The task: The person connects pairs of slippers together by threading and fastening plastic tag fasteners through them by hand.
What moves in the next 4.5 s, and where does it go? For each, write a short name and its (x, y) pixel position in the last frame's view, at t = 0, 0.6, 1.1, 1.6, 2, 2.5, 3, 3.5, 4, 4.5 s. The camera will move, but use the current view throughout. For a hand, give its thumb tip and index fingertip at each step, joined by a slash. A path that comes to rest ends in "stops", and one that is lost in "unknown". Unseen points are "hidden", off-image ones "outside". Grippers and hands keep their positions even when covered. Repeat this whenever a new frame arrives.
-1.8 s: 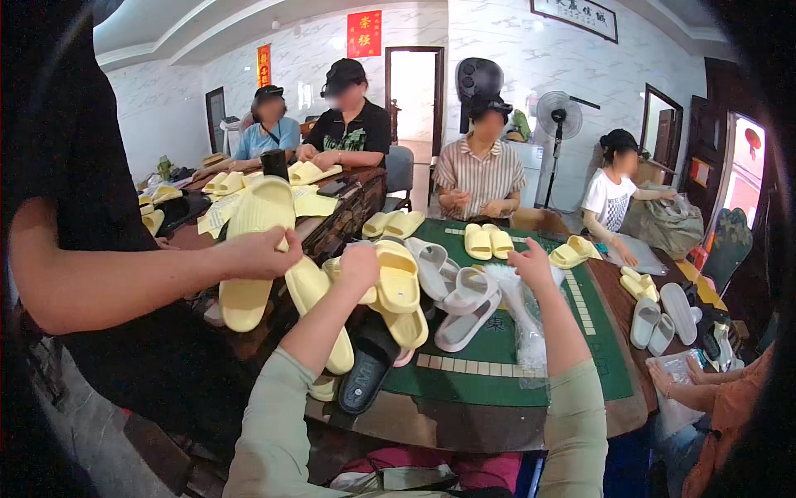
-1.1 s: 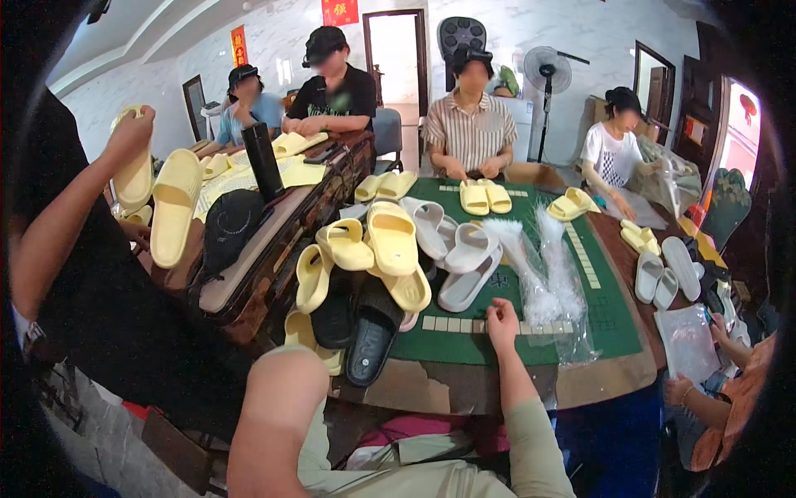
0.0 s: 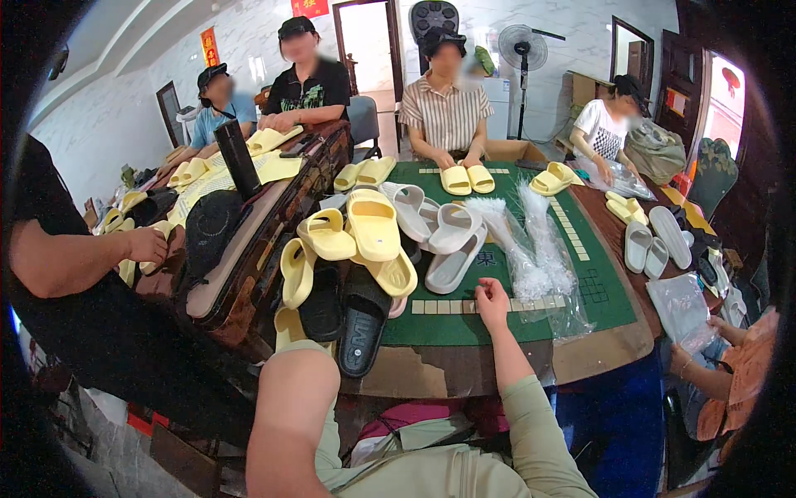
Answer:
left hand: outside outside outside outside outside outside (500, 358)/(508, 348) (476, 336)/(477, 328) (478, 340)/(480, 333) (470, 339)/(473, 335)
right hand: (479, 287)/(481, 281) (466, 202)/(475, 195) (469, 287)/(471, 279) (467, 288)/(468, 281) (467, 228)/(479, 210) (469, 294)/(471, 286) (483, 297)/(484, 290) (493, 294)/(493, 291) (501, 299)/(500, 294) (595, 277)/(597, 273)

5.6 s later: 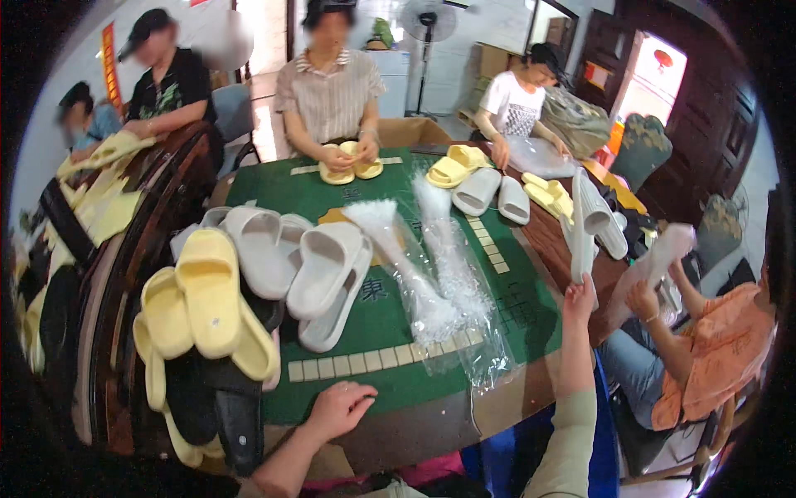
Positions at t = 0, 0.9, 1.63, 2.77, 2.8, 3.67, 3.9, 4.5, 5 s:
light grey ribbed slipper: (585, 224) (312, 417) (332, 423) (345, 433) stops
light grey ribbed slipper with size sticker: (573, 249) (358, 433) (396, 400) (402, 408) (402, 409) (393, 416) stops
left hand: (371, 401)/(373, 394) (310, 414)/(286, 370) (341, 426)/(303, 385) (374, 352)/(375, 349) (374, 351)/(376, 348) (351, 326)/(348, 322) (369, 334)/(367, 326) (363, 330)/(365, 325) (365, 334)/(365, 333)
right hand: (586, 273)/(582, 273) (376, 442)/(390, 418) (420, 384)/(429, 358) (429, 390)/(437, 366) (430, 391)/(437, 366) (378, 329)/(376, 323) (380, 322)/(380, 315) stops

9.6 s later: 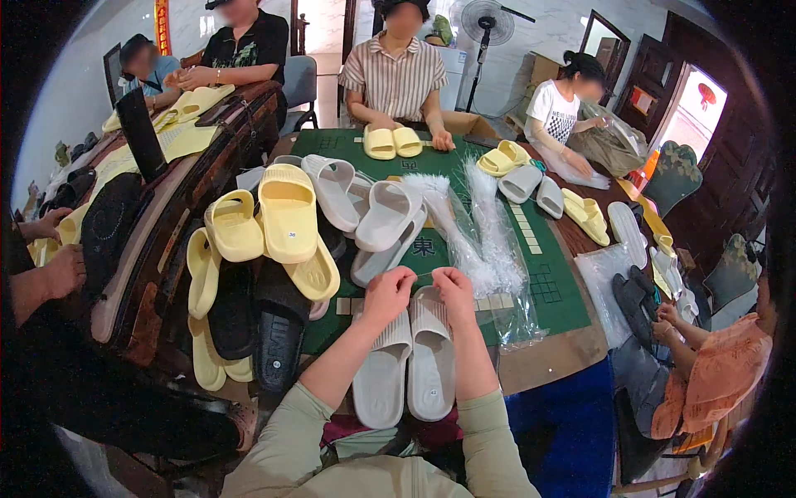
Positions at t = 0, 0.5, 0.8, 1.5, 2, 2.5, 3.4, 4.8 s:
light grey ribbed slipper: (382, 364) (382, 364) (382, 364) (382, 364) (382, 364) (379, 341) (287, 279) (204, 216)
light grey ribbed slipper with size sticker: (430, 355) (430, 355) (430, 355) (430, 355) (430, 355) (430, 354) (376, 296) (269, 234)
left hand: (414, 278)/(412, 276) (419, 283)/(417, 280) (414, 279)/(413, 277) (415, 281)/(413, 278) (401, 348)/(391, 341) (416, 346)/(392, 353) (328, 315)/(313, 296) (237, 220)/(213, 237)
right hand: (432, 273)/(430, 274) (426, 277)/(424, 280) (424, 277)/(422, 280) (426, 277)/(424, 280) (445, 268)/(443, 271) (446, 269)/(446, 272) (446, 269)/(445, 270) outside

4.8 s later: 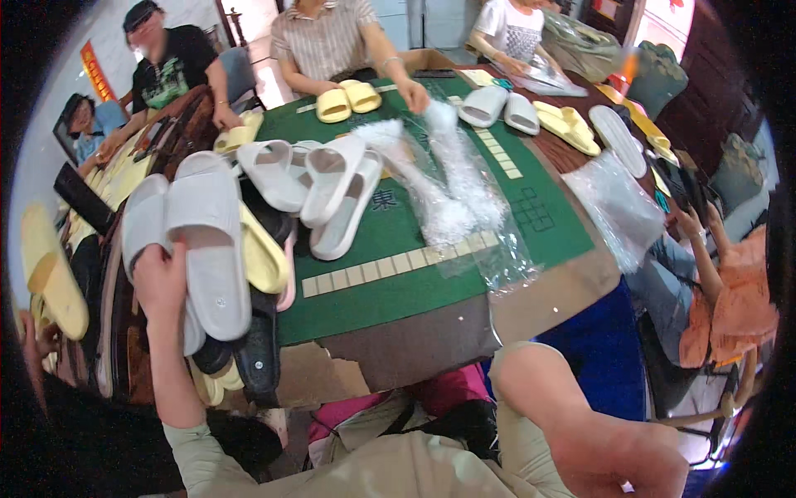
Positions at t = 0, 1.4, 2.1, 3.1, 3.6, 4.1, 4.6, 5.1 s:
light grey ribbed slipper: (152, 247) (174, 284) stops
black ribbed slipper: hidden (551, 377) (551, 386) (332, 327) (343, 326) (377, 320) (483, 291) (430, 346)
black ribbed slipper: hidden (549, 399) (540, 407) (397, 365) (404, 368) (396, 385) (385, 373) (366, 348)
left hand: (178, 239)/(165, 262) (351, 338)/(352, 336) (375, 339)/(373, 338) (324, 340)/(329, 316) (392, 380)/(322, 337) (413, 404)/(348, 340) (321, 387)/(341, 360) (351, 262)/(348, 254)
right hand: outside (540, 416)/(559, 418) (552, 406)/(548, 408) (439, 391)/(424, 376) (402, 328)/(403, 291) (413, 310)/(434, 265) (513, 289)/(523, 243) (453, 325)/(447, 301)

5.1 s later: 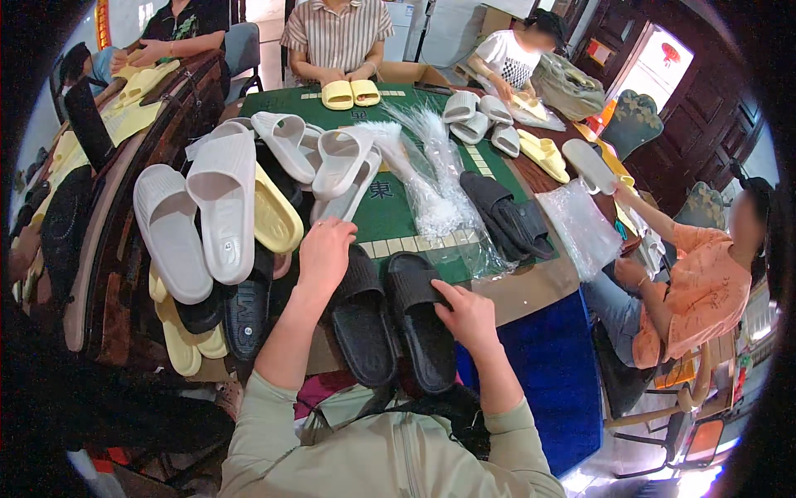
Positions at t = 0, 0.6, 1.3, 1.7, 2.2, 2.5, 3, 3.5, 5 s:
black ribbed slipper: (420, 321) (404, 301) stops
clear plastic tag fastener: hidden hidden hidden hidden (446, 236) (451, 236) (514, 267) hidden hidden
left hand: (355, 237)/(352, 230) (389, 294)/(378, 263) (389, 295)/(375, 266) (388, 294)/(373, 266) (389, 294)/(372, 267) (390, 294)/(374, 267) (389, 294)/(374, 267) (384, 286)/(370, 263) (352, 249)/(333, 255)
right hand: (440, 305)/(437, 282) (426, 284)/(432, 266) (448, 234)/(454, 231) (449, 233)/(453, 234) (452, 233)/(455, 236) (457, 233)/(460, 235) (548, 262)/(541, 265) (578, 363)/(569, 356) (357, 294)/(368, 297)

